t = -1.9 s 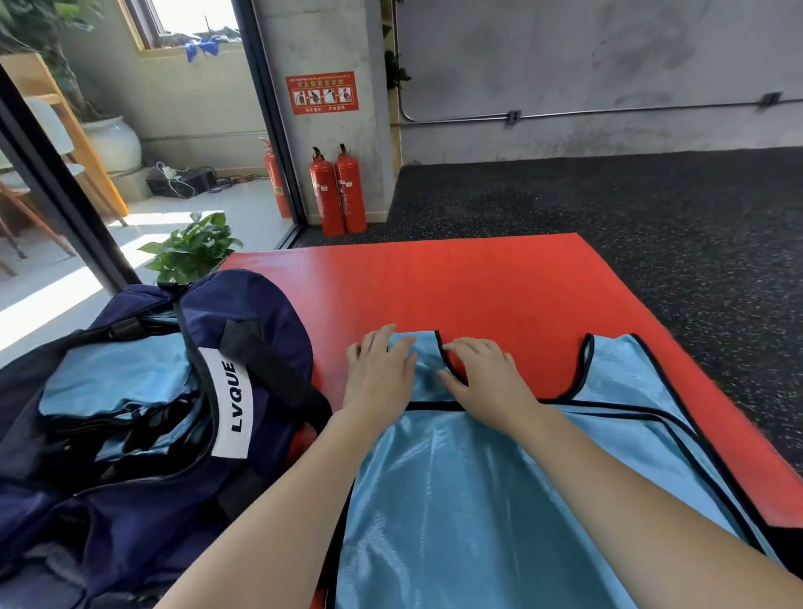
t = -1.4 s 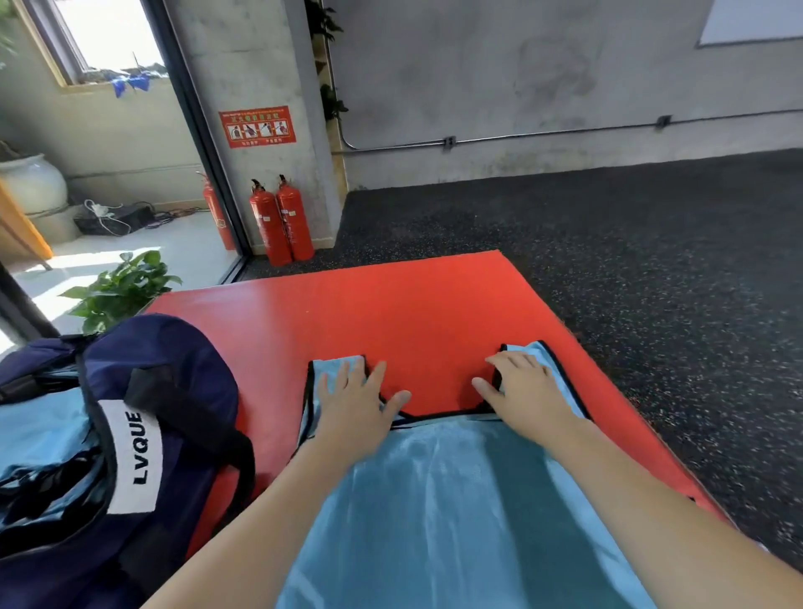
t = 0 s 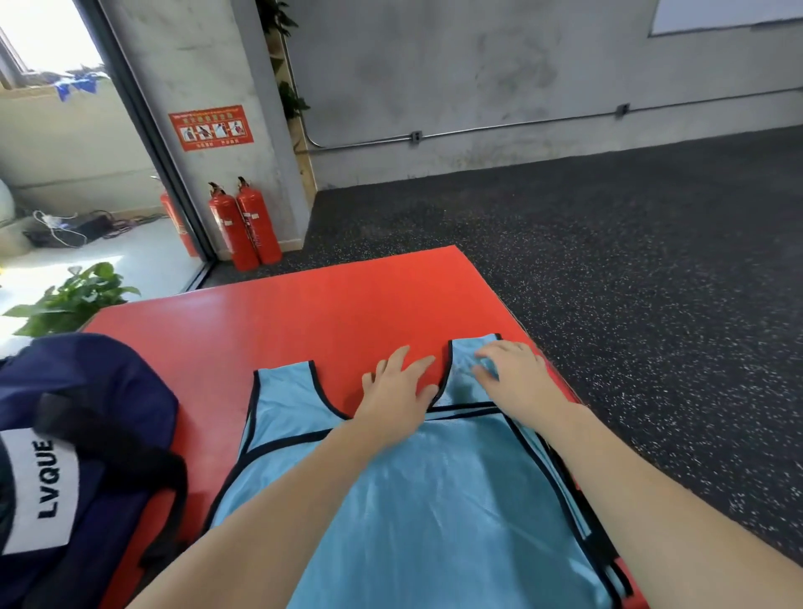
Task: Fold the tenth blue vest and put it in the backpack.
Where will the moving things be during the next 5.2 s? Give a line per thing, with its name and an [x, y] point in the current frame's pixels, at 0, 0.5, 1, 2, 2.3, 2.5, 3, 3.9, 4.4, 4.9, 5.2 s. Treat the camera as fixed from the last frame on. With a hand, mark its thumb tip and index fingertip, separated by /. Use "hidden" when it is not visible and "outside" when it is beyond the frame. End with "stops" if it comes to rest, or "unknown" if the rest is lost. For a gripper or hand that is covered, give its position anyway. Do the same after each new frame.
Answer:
light blue vest with black trim: [420, 483] [396, 506] [395, 508] [399, 471] [399, 498] [390, 520] [391, 491] [381, 512] [380, 503] [405, 418] [401, 421]
left hand: [430, 384]/[430, 355] [273, 463]/[275, 426] [246, 475]/[253, 439] [254, 407]/[261, 399] [247, 426]/[252, 433] [235, 435]/[238, 440] [247, 412]/[249, 402] [268, 583]/[260, 495] outside/[260, 548] [303, 430]/[295, 396] [309, 465]/[298, 434]
right hand: [477, 366]/[476, 358] [488, 430]/[482, 407] [518, 432]/[535, 445] [493, 374]/[497, 363] [498, 390]/[503, 389] [506, 400]/[511, 403] [488, 376]/[493, 365] [487, 511]/[510, 439] [423, 577]/[428, 486] [421, 460]/[445, 410] [434, 513]/[439, 463]

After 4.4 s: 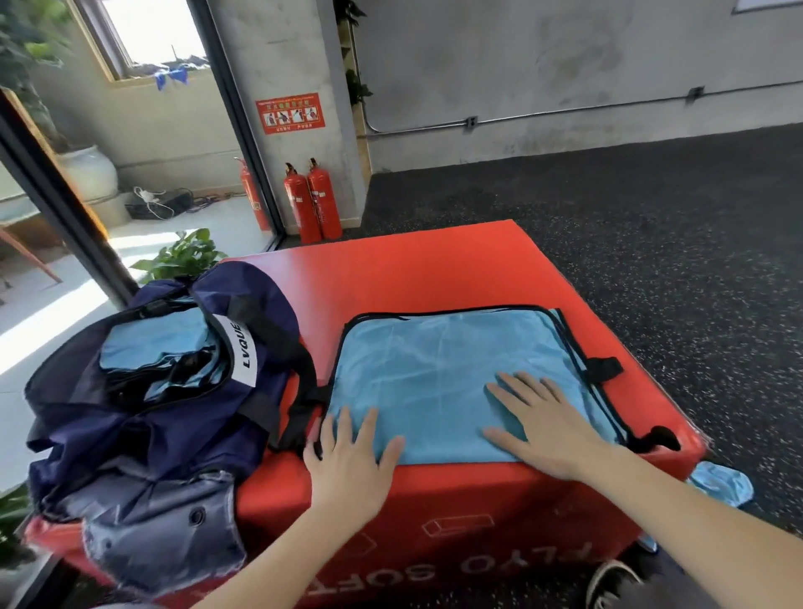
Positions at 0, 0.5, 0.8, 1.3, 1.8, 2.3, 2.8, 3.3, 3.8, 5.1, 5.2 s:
light blue vest with black trim: [458, 383] [472, 338] [472, 336] [474, 332] [459, 334] [415, 366] [418, 377] [424, 393] [437, 437] [424, 399] [423, 399]
left hand: [399, 437]/[372, 407] [395, 342]/[385, 322] [403, 361]/[389, 347] [389, 340]/[366, 330] [388, 347]/[376, 326] [334, 429]/[342, 417] [350, 497]/[350, 460] [349, 503]/[350, 489] [343, 448]/[323, 464] [344, 353]/[332, 345] [345, 354]/[334, 345]
right hand: [488, 429]/[490, 381] [487, 360]/[505, 334] [497, 392]/[500, 366] [537, 417]/[545, 413] [442, 419]/[452, 415] [412, 416]/[415, 419] [512, 483]/[502, 444] [530, 475]/[523, 473] [525, 427]/[524, 429] [430, 336]/[442, 336] [410, 345]/[426, 357]

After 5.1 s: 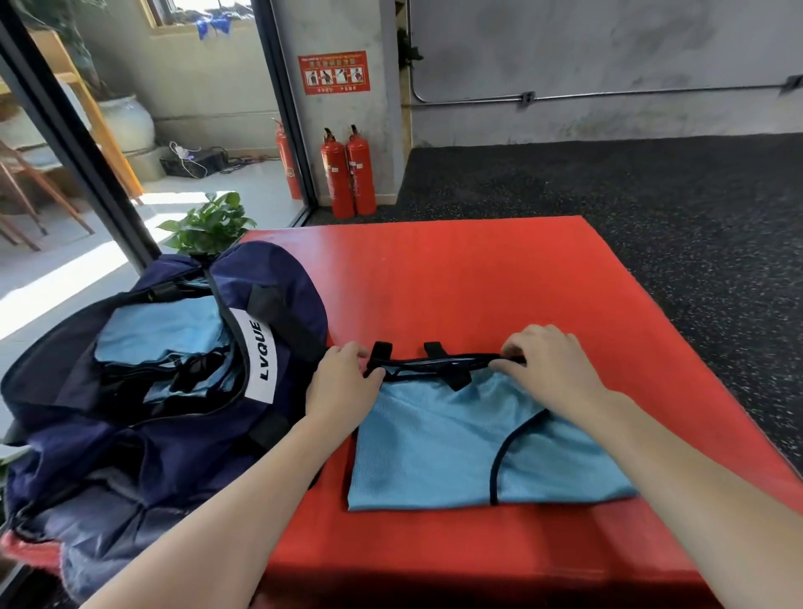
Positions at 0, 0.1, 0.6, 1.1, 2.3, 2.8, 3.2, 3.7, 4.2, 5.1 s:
light blue vest with black trim: [474, 437] [473, 437] [465, 437] [469, 436] [505, 442] [508, 431] [506, 438] [516, 477] [530, 504] [511, 437]
left hand: [380, 366]/[366, 353] [382, 368]/[368, 354] [396, 360]/[393, 337] [399, 357]/[402, 361] [547, 386]/[522, 347] [503, 443]/[498, 415] [477, 544]/[460, 499] [430, 568]/[440, 572] [441, 502]/[440, 516] [430, 426]/[441, 402]
right hand: [488, 359]/[502, 359] [464, 368]/[480, 383] [461, 378]/[447, 359] [491, 355]/[488, 360] [575, 468]/[594, 459] [594, 482]/[596, 477] [577, 573]/[567, 504] [610, 598]/[595, 578] [631, 542]/[642, 547] [547, 382]/[545, 384]

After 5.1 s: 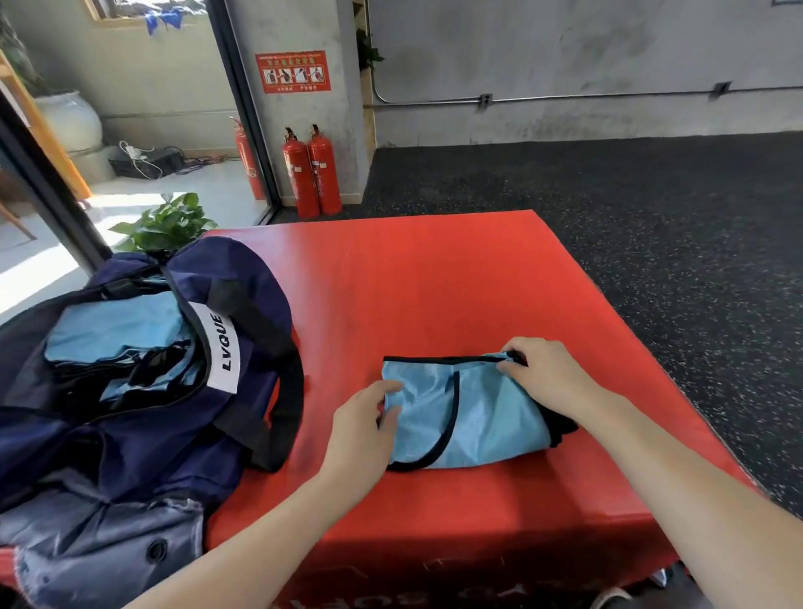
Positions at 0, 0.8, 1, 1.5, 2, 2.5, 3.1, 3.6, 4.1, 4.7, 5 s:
light blue vest with black trim: [467, 412] [467, 408] [456, 408] [473, 372] [469, 368] [467, 363] [484, 400] [474, 409] [475, 407] [464, 399] [459, 396]
left hand: [392, 406]/[401, 384] [397, 383]/[400, 372] [413, 372]/[428, 365] [430, 409]/[431, 403] [420, 411]/[434, 413] [432, 403]/[430, 408] [444, 382]/[439, 389] [427, 374]/[425, 370] [450, 384]/[462, 379] [467, 416]/[457, 410] [441, 394]/[453, 372]
right hand: [499, 360]/[498, 362] [497, 355]/[504, 338] [460, 402]/[475, 411] [486, 375]/[497, 366] [460, 434]/[463, 426] [461, 424]/[472, 405] [516, 393]/[520, 400] [493, 374]/[502, 378] [495, 364]/[507, 371] [467, 413]/[487, 400] [474, 413]/[467, 389]

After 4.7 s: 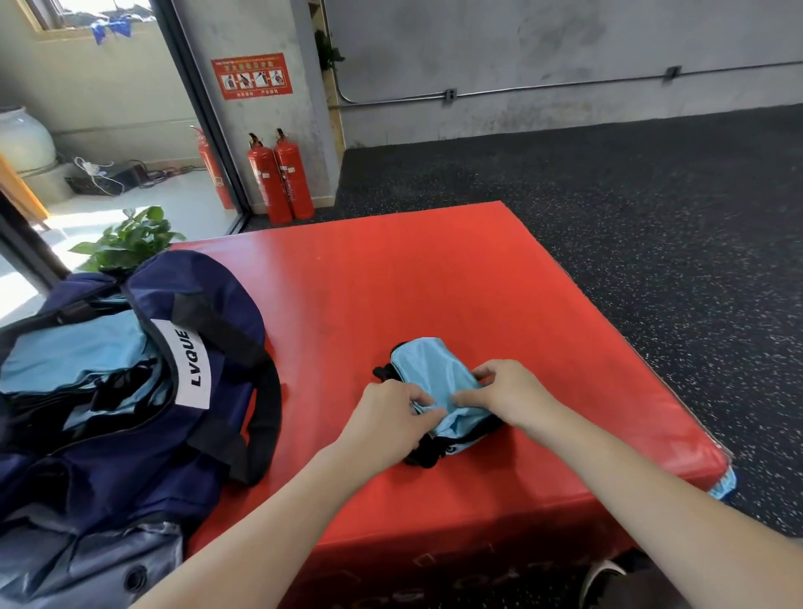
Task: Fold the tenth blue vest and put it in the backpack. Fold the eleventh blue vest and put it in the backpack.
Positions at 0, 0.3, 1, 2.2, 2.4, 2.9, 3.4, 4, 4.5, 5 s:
light blue vest with black trim: [439, 392] [433, 390] [323, 393] [63, 354] stops
light blue vest with black trim: [723, 485] [723, 485] [723, 485] [723, 485] [723, 485] [723, 485] [723, 485] [723, 485] [678, 486] [696, 487]
left hand: [443, 408]/[435, 404] [416, 389]/[425, 366] [286, 389]/[293, 359] [28, 381]/[26, 360] [0, 384]/outside [425, 408]/[439, 374] outside [704, 549]/[694, 535] [681, 539]/[666, 518] [681, 509]/[670, 490]
right hand: [444, 406]/[464, 391] [451, 405]/[442, 382] [364, 427]/[370, 387] [120, 350]/[126, 349] [138, 363]/[130, 356] [490, 404]/[483, 398] outside [736, 574]/[730, 578] [659, 497]/[655, 477] [667, 476]/[664, 475]

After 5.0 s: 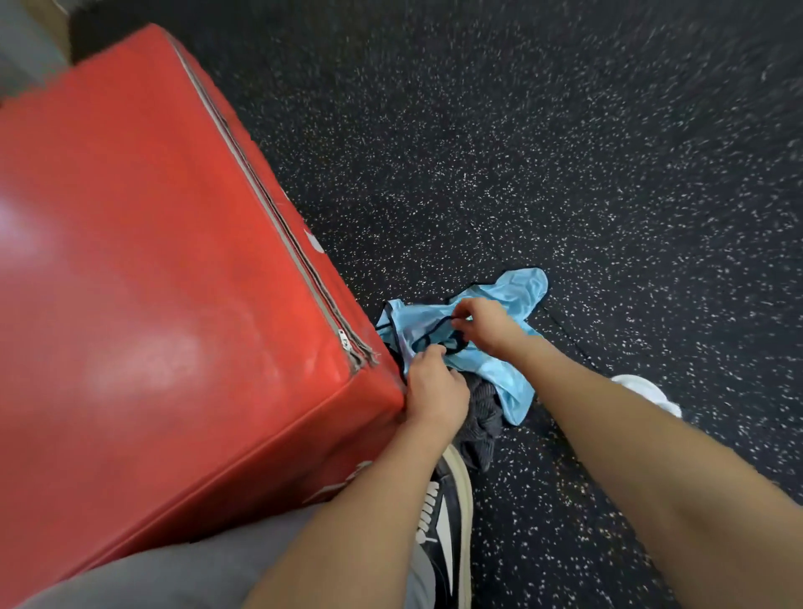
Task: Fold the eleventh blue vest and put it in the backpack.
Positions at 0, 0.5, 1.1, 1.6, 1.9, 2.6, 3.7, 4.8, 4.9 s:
light blue vest with black trim: [464, 337] [510, 349] hidden hidden hidden outside outside hidden hidden
left hand: [447, 370]/[443, 350] [471, 212]/[430, 143] unknown
right hand: [458, 324]/[457, 323] [505, 128]/[501, 137] unknown

